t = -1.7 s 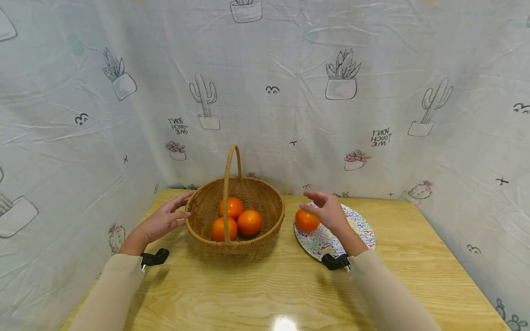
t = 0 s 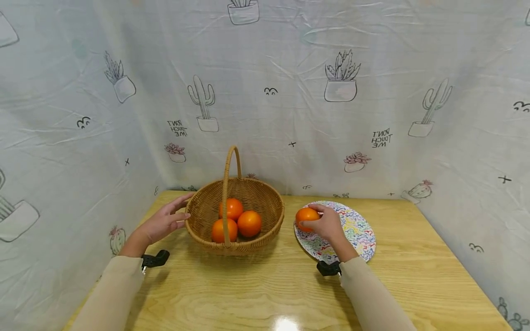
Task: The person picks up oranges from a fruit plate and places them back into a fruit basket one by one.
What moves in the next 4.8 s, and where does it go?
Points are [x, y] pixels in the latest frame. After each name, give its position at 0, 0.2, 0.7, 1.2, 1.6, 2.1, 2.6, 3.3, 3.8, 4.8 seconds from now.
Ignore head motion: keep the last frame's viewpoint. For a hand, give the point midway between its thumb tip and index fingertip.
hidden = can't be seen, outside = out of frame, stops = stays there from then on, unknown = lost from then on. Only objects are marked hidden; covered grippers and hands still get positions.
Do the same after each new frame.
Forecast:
orange: [307, 220] [308, 220] [308, 220] [308, 220] [307, 221] [307, 221] [307, 220] [304, 208] [296, 200] [272, 186]
right hand: [303, 216] [303, 216] [303, 216] [303, 216] [303, 216] [303, 216] [303, 216] [302, 203] [293, 194] [267, 181]

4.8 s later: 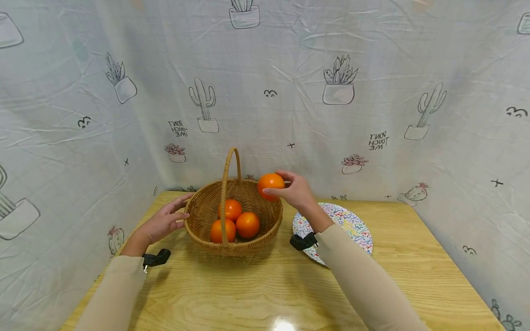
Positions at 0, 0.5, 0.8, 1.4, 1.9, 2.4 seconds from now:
orange: [272, 187] [262, 186] [258, 187] [254, 195] [255, 199] [254, 208]
right hand: [267, 182] [256, 182] [253, 183] [247, 194] stops

